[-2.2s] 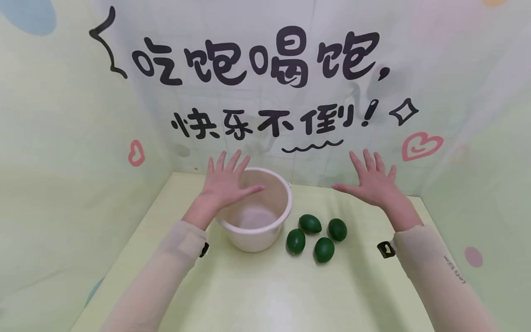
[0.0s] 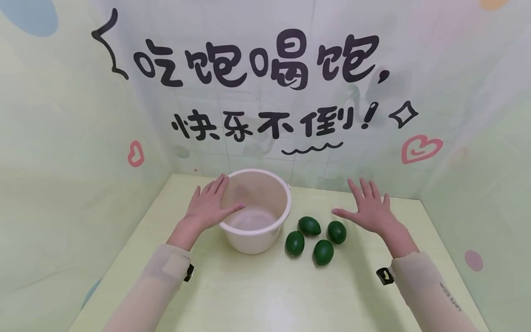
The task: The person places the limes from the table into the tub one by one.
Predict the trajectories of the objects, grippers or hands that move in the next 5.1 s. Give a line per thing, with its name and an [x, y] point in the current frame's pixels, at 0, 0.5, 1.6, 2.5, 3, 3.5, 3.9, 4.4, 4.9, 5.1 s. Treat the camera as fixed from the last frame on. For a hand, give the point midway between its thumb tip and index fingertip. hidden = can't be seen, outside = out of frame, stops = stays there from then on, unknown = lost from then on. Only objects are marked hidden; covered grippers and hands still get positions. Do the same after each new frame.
right hand: [335, 195] [335, 203] [337, 219] [335, 223] [335, 224] [334, 226] [333, 227] [332, 228] stops

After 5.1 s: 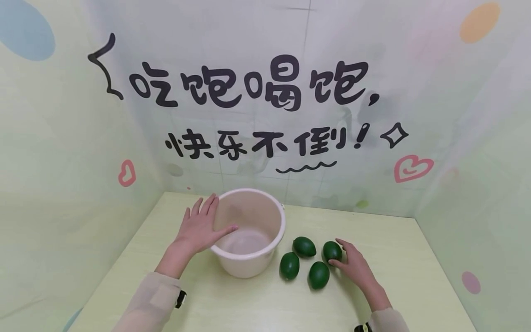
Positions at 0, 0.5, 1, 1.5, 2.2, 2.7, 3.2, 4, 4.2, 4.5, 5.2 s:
green lime: [332, 253] [332, 253] [332, 253] [332, 253] [332, 248] [331, 244] [330, 242] [330, 240] [328, 239] [325, 238] [321, 236]
right hand: [326, 249] [325, 250] [325, 251] [326, 250] [326, 245] [323, 239] [322, 238] [322, 236] [320, 235] [318, 234] [313, 232]

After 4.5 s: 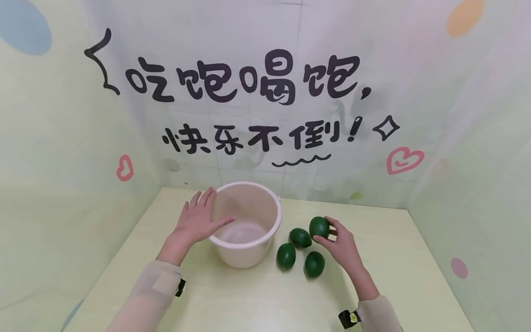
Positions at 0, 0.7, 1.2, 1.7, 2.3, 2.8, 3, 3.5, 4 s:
green lime: [319, 229] [316, 226] [314, 224] [312, 223] [310, 218] [309, 213] [308, 212] [305, 210] [302, 208]
right hand: [312, 226] [308, 224] [307, 222] [305, 221] [303, 216] [301, 212] [300, 210] [298, 208] [294, 206]

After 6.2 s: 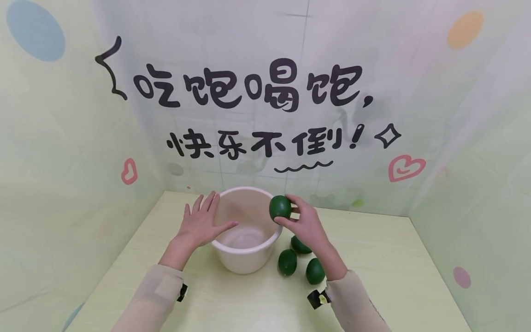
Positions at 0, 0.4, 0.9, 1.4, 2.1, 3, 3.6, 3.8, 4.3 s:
green lime: [280, 208] [277, 208] [274, 209] [271, 210] [267, 210] [265, 210] [264, 210] [263, 210] [245, 236]
right hand: [272, 206] [269, 206] [266, 207] [263, 207] [259, 207] [257, 207] [256, 207] [256, 207] [260, 206]

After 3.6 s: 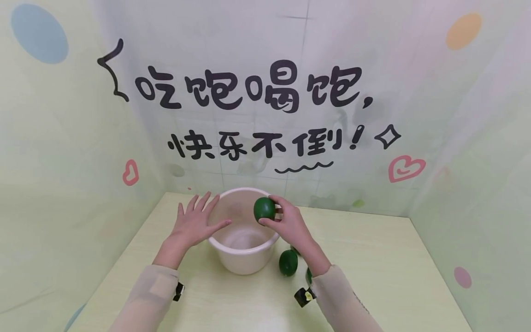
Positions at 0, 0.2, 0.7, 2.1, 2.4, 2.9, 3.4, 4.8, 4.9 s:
green lime: [265, 210] [264, 210] [247, 235] stops
right hand: [256, 208] [257, 207] [261, 206] [289, 218] [293, 221] [301, 225] [306, 229] [311, 237] [311, 237]

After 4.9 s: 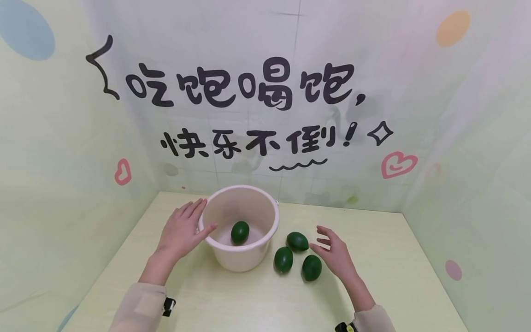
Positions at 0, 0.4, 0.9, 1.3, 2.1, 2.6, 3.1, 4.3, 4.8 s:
right hand: [306, 234] [309, 236] [310, 242] [310, 247] [307, 255] [305, 260] [304, 263] stops

